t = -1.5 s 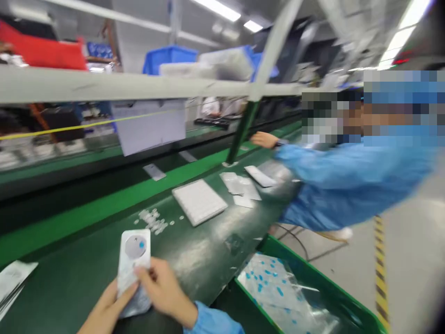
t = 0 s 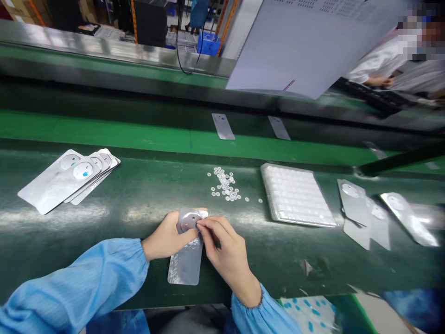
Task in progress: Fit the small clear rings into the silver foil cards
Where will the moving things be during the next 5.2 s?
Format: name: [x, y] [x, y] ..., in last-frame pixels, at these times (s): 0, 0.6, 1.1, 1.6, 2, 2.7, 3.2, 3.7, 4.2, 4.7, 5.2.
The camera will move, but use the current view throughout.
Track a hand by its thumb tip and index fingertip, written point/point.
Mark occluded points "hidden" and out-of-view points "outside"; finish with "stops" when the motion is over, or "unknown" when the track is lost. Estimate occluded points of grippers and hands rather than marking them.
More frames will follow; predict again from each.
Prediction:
silver foil card: [186, 249] [185, 247] [184, 247] [190, 246] [189, 246] [191, 244] [193, 244] [193, 242] [194, 240] stops
small blue film tab: [197, 225] [196, 224] [202, 225] [228, 274] [244, 259] [250, 251] [251, 252] [251, 254] [248, 272] hidden hidden
left hand: [203, 230]/[206, 215] [203, 230]/[202, 228] [200, 230]/[204, 216] [203, 227]/[203, 209] [202, 224]/[203, 209] [202, 222]/[204, 212] [202, 220]/[203, 208] [200, 223]/[198, 200] [201, 221]/[202, 202] stops
right hand: [203, 227]/[196, 226] [203, 226]/[198, 226] [208, 228]/[203, 229] [233, 273]/[228, 288] [244, 259]/[246, 262] [252, 250]/[255, 256] [254, 254]/[259, 258] [251, 252]/[256, 258] [247, 266]/[251, 277] [238, 284]/[233, 290] outside

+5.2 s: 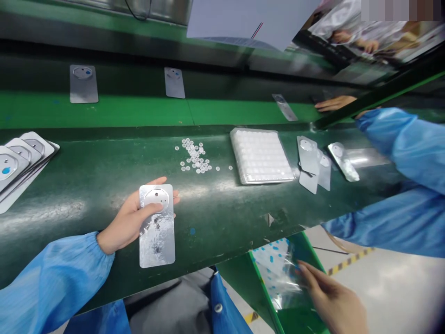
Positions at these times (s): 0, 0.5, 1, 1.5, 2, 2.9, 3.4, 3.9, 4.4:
silver foil card: [157, 226] [157, 229] [152, 228] [151, 228] [152, 231] [171, 221] stops
left hand: [168, 202]/[165, 179] [168, 203]/[165, 179] [168, 204]/[167, 181] [167, 205]/[167, 182] [164, 206]/[158, 176] [192, 226]/[187, 230] [194, 232]/[191, 233] [196, 230]/[194, 231] [197, 227]/[195, 236]
right hand: [295, 265]/[295, 266] [199, 237]/[192, 229] [195, 230]/[189, 234] [198, 230]/[194, 238] [278, 253]/[278, 254] [283, 251]/[277, 252] [274, 248]/[266, 249] [273, 249]/[261, 249] [277, 251]/[265, 250]

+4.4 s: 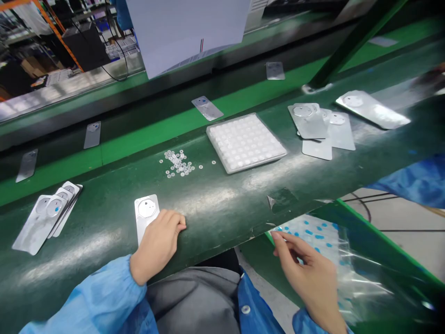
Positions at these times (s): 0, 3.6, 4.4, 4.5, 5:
silver foil card: [92, 135] [47, 155] [75, 230] stops
silver foil card: [207, 109] [207, 109] [131, 134] [124, 136] [138, 196]
left hand: [181, 224]/[183, 232] [61, 167]/[46, 167] [127, 183]/[118, 169] [123, 180]/[118, 169] [116, 176]/[129, 175]
right hand: [271, 235]/[270, 237] [151, 149]/[150, 145] unknown

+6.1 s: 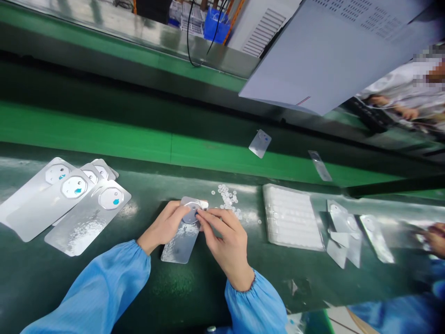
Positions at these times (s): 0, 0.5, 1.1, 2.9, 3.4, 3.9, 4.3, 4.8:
silver foil card: [184, 231] [183, 232] [181, 229] hidden [325, 259] [354, 230] stops
silver foil card: [260, 143] [260, 143] [260, 143] [260, 143] [260, 143] [212, 183] [166, 221] [178, 237]
left hand: [191, 206]/[200, 215] [186, 203]/[192, 206] [189, 199]/[197, 203] unknown
right hand: [202, 218]/[196, 213] [217, 220]/[213, 223] [357, 322]/[365, 318] outside [378, 283]/[354, 265] [322, 215]/[296, 203] [214, 232]/[202, 235] [231, 236]/[218, 228]

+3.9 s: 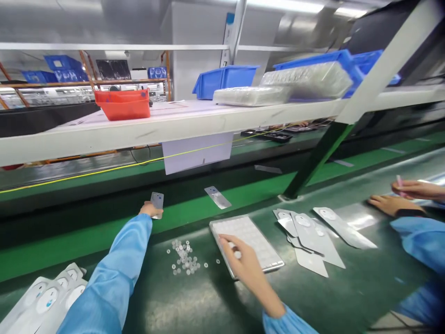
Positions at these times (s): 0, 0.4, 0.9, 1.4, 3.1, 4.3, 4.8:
silver foil card: [165, 247] [152, 310] [146, 318] [144, 323] [160, 312] hidden hidden
silver foil card: [218, 198] [218, 198] [218, 198] [218, 198] [218, 198] hidden [148, 210]
right hand: [223, 242]/[219, 239] [159, 293]/[159, 305] [169, 291]/[165, 289] [163, 297]/[156, 294] outside unknown

